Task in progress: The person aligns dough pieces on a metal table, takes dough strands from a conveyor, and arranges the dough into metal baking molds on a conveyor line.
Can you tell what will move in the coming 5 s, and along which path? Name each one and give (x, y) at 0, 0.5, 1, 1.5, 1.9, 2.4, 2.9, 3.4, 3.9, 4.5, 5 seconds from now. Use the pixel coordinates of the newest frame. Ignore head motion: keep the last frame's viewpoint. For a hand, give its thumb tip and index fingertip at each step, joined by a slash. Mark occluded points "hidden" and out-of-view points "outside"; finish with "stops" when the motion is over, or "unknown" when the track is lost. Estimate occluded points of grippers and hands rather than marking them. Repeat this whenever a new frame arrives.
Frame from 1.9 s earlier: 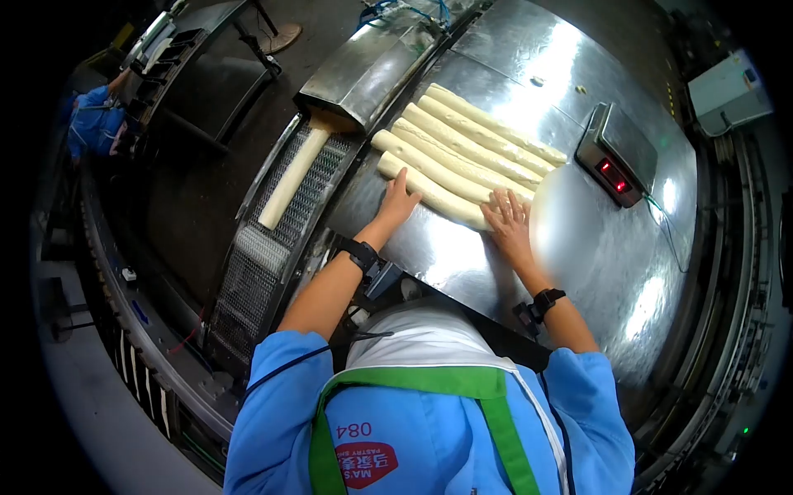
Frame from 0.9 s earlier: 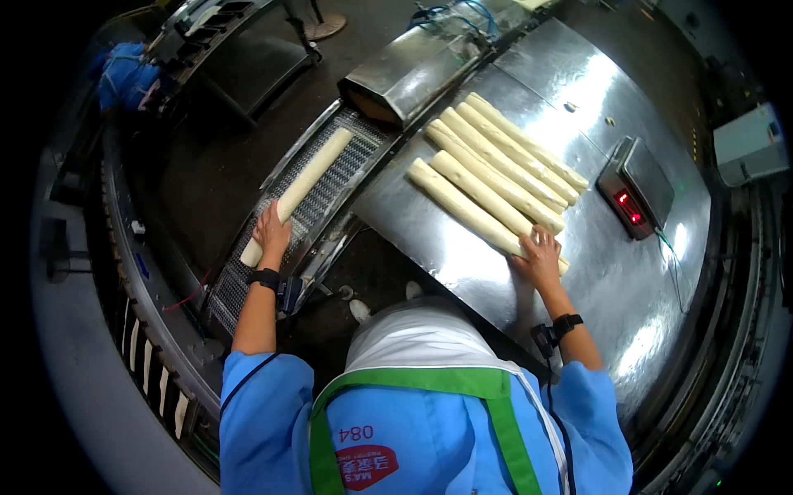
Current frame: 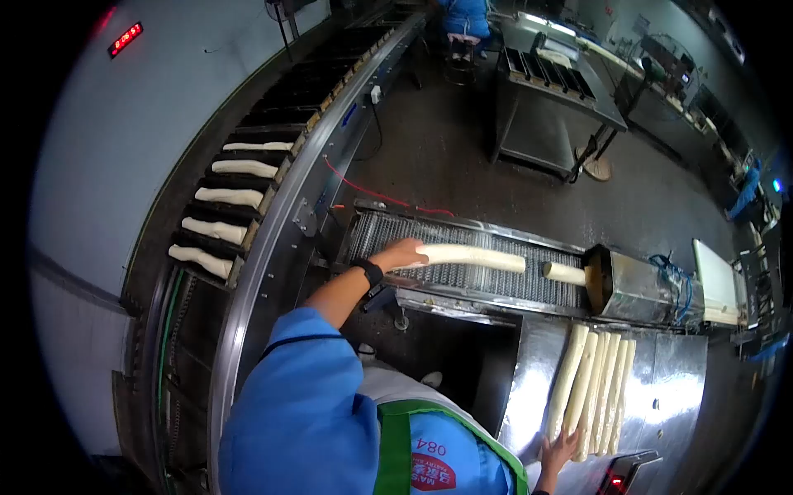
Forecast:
long pale dough roll: (565, 377) (571, 372) (564, 362) (430, 130) (249, 67) (251, 116) (251, 116) (251, 116) (251, 116) (241, 148) (250, 136)
long pale dough roll: (580, 382) (580, 372) (569, 354) (385, 98) (266, 60) (267, 120) stops
long pale dough roll: (593, 391) (593, 391) (593, 391) hidden hidden hidden (574, 378) (505, 180) (316, 59) (306, 100) (306, 100)
long pale dough roll: (461, 255) (353, 127) (264, 112) (256, 137) (254, 148) (219, 172) stops
long pale dough roll: (565, 273) (565, 273) (565, 273) (565, 273) (565, 273) (565, 273) (425, 193) (370, 121) (287, 110) stops
left hand: (427, 261)/(419, 252) (370, 140)/(387, 143) (270, 105)/(275, 107) (275, 137)/(276, 138) (284, 155)/(283, 157) (306, 136)/(307, 134) (404, 176)/(409, 166) (340, 84)/(344, 86) (268, 95)/(268, 89) (243, 150)/(233, 149) (238, 143)/(241, 143)
right hand: (543, 442)/(566, 428) (539, 429)/(575, 420) (522, 400)/(553, 395) (441, 103)/(470, 116) (266, 66)/(276, 65) (382, 178)/(390, 170) (530, 415)/(556, 418) (474, 158)/(492, 165) (300, 53)/(310, 49) (347, 93)/(347, 93) (370, 90)/(368, 92)

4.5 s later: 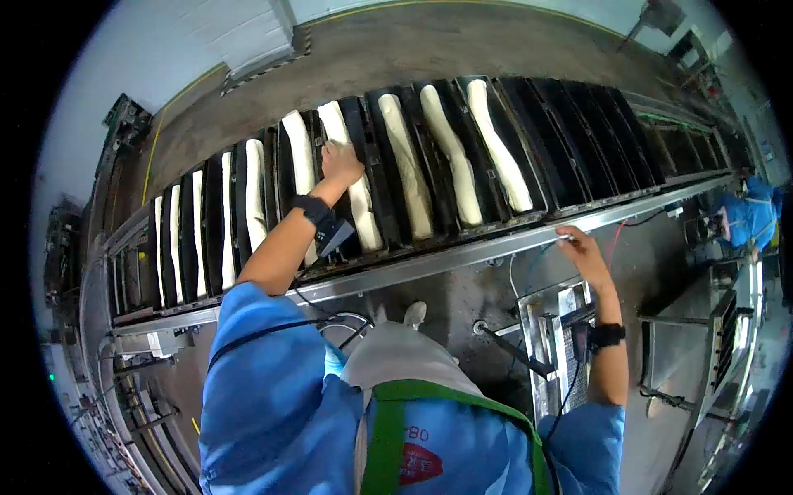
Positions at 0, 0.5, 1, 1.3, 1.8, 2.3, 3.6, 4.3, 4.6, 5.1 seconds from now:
long pale dough roll: (351, 179) (374, 184) (374, 184) (374, 184) (374, 184) (374, 184) (374, 184) hidden hidden hidden
long pale dough roll: (302, 173) (302, 173) (304, 209) (339, 167) (339, 167) (339, 167) (339, 167) hidden hidden hidden
long pale dough roll: outside outside outside outside outside (666, 324) (574, 193) (544, 191) (560, 190) (584, 200)
long pale dough roll: hidden hidden hidden hidden (659, 396) (659, 396) (704, 233) (572, 188) (573, 180) (600, 175)
left hand: (356, 165)/(344, 146) (352, 157)/(357, 155) (299, 195)/(295, 184) (403, 155)/(400, 144) (644, 287)/(654, 281) (649, 313)/(652, 304) (551, 196)/(553, 189) (540, 249)/(545, 225) (552, 243)/(557, 220) (575, 161)/(573, 152)
right hand: (560, 243)/(559, 233) (585, 243)/(581, 236) (582, 214)/(588, 203) (585, 221)/(594, 217) (646, 322)/(657, 312) (613, 463)/(625, 463) (701, 250)/(694, 231) (563, 222)/(560, 223) (563, 219)/(568, 205) (602, 216)/(605, 202)

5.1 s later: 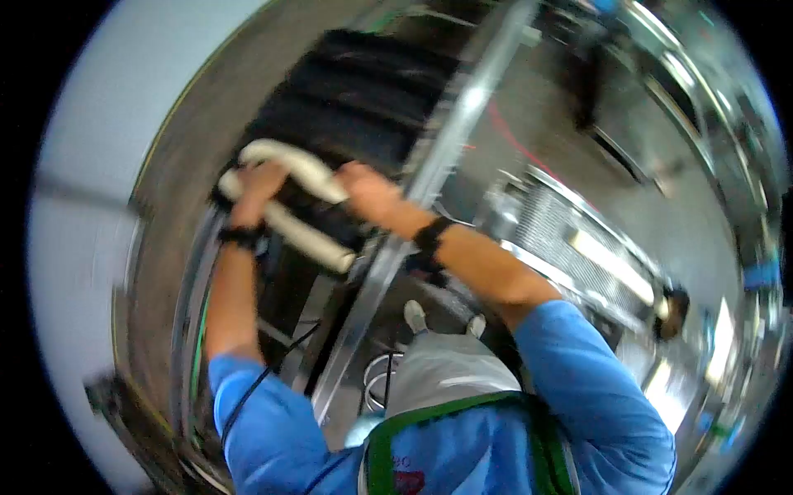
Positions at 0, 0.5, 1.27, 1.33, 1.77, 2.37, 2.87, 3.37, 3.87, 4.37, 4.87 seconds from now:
long pale dough roll: (662, 417) (662, 417) (664, 357) (674, 330) (437, 91) (311, 155) (307, 168) (277, 214) (299, 192) hidden hidden
long pale dough roll: (661, 388) (661, 388) (661, 388) (661, 388) (661, 388) (661, 388) (661, 388) (661, 388) (661, 388) (661, 388) (656, 369)
long pale dough roll: (638, 397) (638, 397) (638, 397) (638, 397) (638, 397) (638, 397) (638, 397) (638, 397) (638, 397) (638, 397) (642, 376)
long pale dough roll: (301, 165) (303, 203) (303, 203) (303, 203) (303, 203) (303, 203) (303, 203) (303, 203) (303, 203) hidden hidden
long pale dough roll: (613, 265) (617, 263) (677, 255) (690, 237) (340, 161) (282, 192) (267, 237) (267, 237) (267, 237) hidden hidden
long pale dough roll: hidden (635, 278) (635, 278) (635, 278) (635, 278) (607, 240) (615, 184) (375, 82) (324, 157) hidden hidden
left hand: (283, 170)/(279, 159) (552, 230)/(566, 208) (645, 249)/(640, 221) (638, 236)/(627, 197) (350, 165)/(341, 162) (298, 205)/(283, 186) (355, 217)/(346, 196) (346, 261)/(333, 240) (424, 160)/(417, 138) (586, 204)/(591, 196) (608, 209)/(620, 198)
right hand: (355, 201)/(343, 179) (610, 334)/(622, 322) (665, 357)/(661, 346) (674, 340)/(668, 327) (493, 109)/(459, 89) (621, 237)/(626, 230) (632, 186)/(619, 182) (395, 72)/(361, 94) (514, 157)/(504, 163) (635, 338)/(630, 337) (627, 401)/(641, 405)

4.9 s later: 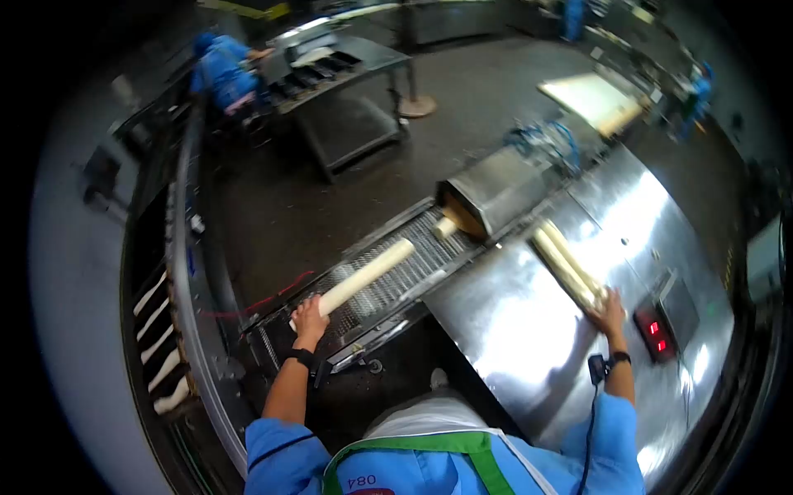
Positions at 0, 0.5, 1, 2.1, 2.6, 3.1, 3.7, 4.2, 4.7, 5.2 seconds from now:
long pale dough roll: (564, 270) (548, 281) (542, 295) (354, 228) (143, 222) (170, 284) (164, 278) stops
long pale dough roll: (575, 264) (561, 271) (552, 288) (331, 212) (141, 214) (173, 261) (173, 261) (172, 261) (177, 267) (167, 258)
long pale dough roll: (357, 280) (323, 287) (289, 286) (162, 290) (154, 300) (168, 304) (160, 296) stops
long pale dough roll: (445, 228) (445, 228) (445, 228) (445, 228) (445, 228) (384, 250) (271, 208) (157, 221) stops
long pale dough roll: hidden hidden hidden hidden hidden hidden hidden hidden (300, 172) (228, 134)
left hand: (324, 318)/(316, 296) (302, 322)/(294, 306) (271, 318)/(267, 307) (169, 278)/(171, 279) (154, 311)/(155, 308) (179, 308)/(178, 309) (165, 282)/(165, 278) (186, 262)/(180, 259) (182, 272)/(179, 266) (189, 254)/(191, 262)
right hand: (590, 313)/(607, 288) (550, 318)/(569, 302) (540, 349)/(561, 332) (380, 196)/(391, 187) (130, 228)/(137, 219) (307, 246)/(305, 238) (229, 208)/(234, 210) (150, 202)/(156, 202) (302, 192)/(303, 184) (239, 131)/(241, 123)

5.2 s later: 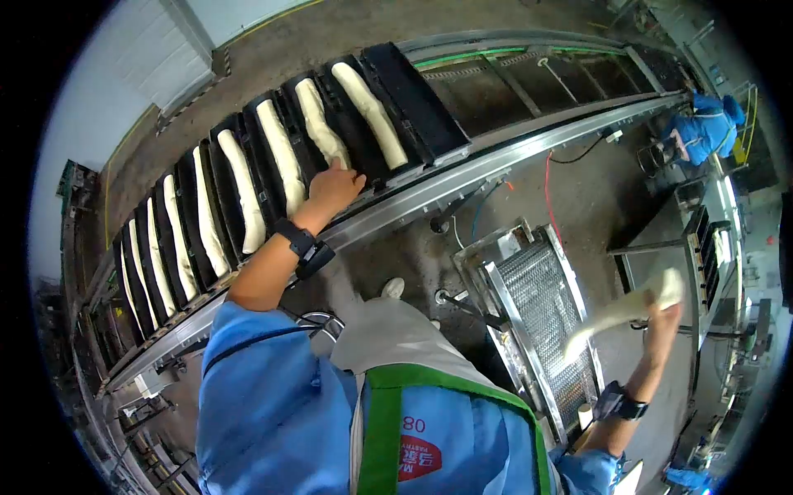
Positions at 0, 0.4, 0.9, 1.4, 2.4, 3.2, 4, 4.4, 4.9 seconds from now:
long pale dough roll: (369, 111) (376, 106) (367, 119) (340, 162) hidden hidden hidden hidden hidden
long pale dough roll: (644, 301) (571, 80) (413, 109) (379, 133) hidden hidden hidden hidden hidden
long pale dough roll: hidden hidden hidden hidden (621, 290) (612, 278) (597, 362) (554, 417) (553, 436)
long pale dough roll: hidden hidden hidden hidden (641, 356) (641, 356) (641, 356) (641, 356) (627, 321)
left hand: (362, 178)/(353, 180) (391, 160)/(388, 152) (393, 167)/(384, 170) (377, 64)/(355, 69) (386, 97)/(368, 91) (586, 234)/(600, 231) (613, 329)/(620, 335) (612, 374)/(620, 380) (608, 291)/(623, 290)
right hand: (646, 291)/(661, 273) (582, 85)/(590, 79) (523, 188)/(520, 172) (546, 217)/(542, 207) (584, 251)/(587, 239) (609, 338)/(619, 332) (581, 402)/(587, 398) (527, 450)/(527, 454) (551, 446)/(556, 447)

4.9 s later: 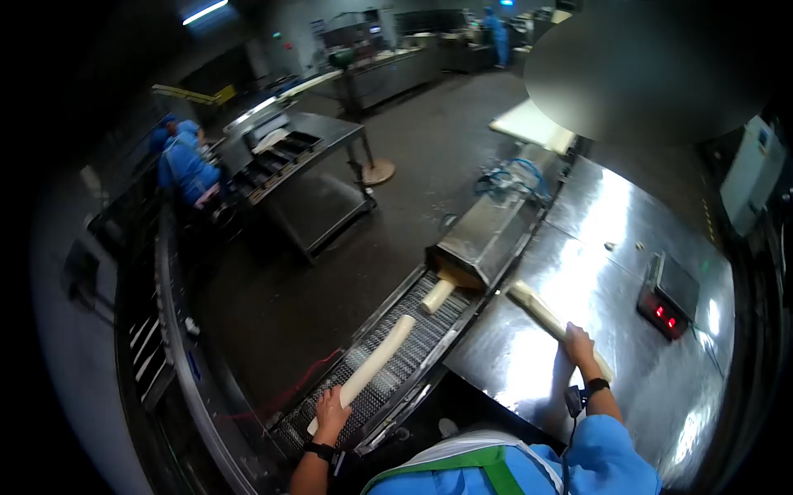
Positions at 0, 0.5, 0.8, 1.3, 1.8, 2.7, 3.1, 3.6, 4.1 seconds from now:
long pale dough roll: (558, 328) (556, 329) (528, 308) (552, 317) stops
long pale dough roll: (365, 370) (378, 346) (515, 332) (543, 340) (533, 327) (524, 314) stops
long pale dough roll: (437, 295) (437, 295) (437, 295) (412, 320) (433, 336) (526, 343) (535, 337) (528, 322) (520, 307)
long pale dough roll: hidden hidden hidden hidden hidden (428, 281) (422, 289) (368, 278) (301, 263)
left hand: (346, 405)/(337, 386) (386, 339)/(387, 331) (527, 363)/(527, 343) (390, 362)/(382, 340) (447, 361)/(450, 350) (455, 323)/(452, 306) (430, 287)/(429, 279) unknown
right hand: (569, 340)/(569, 327) (541, 346)/(549, 317) (554, 335)/(539, 325) (573, 377)/(577, 353) (559, 351)/(563, 330) (572, 390)/(576, 374) (563, 393)/(571, 365) unknown

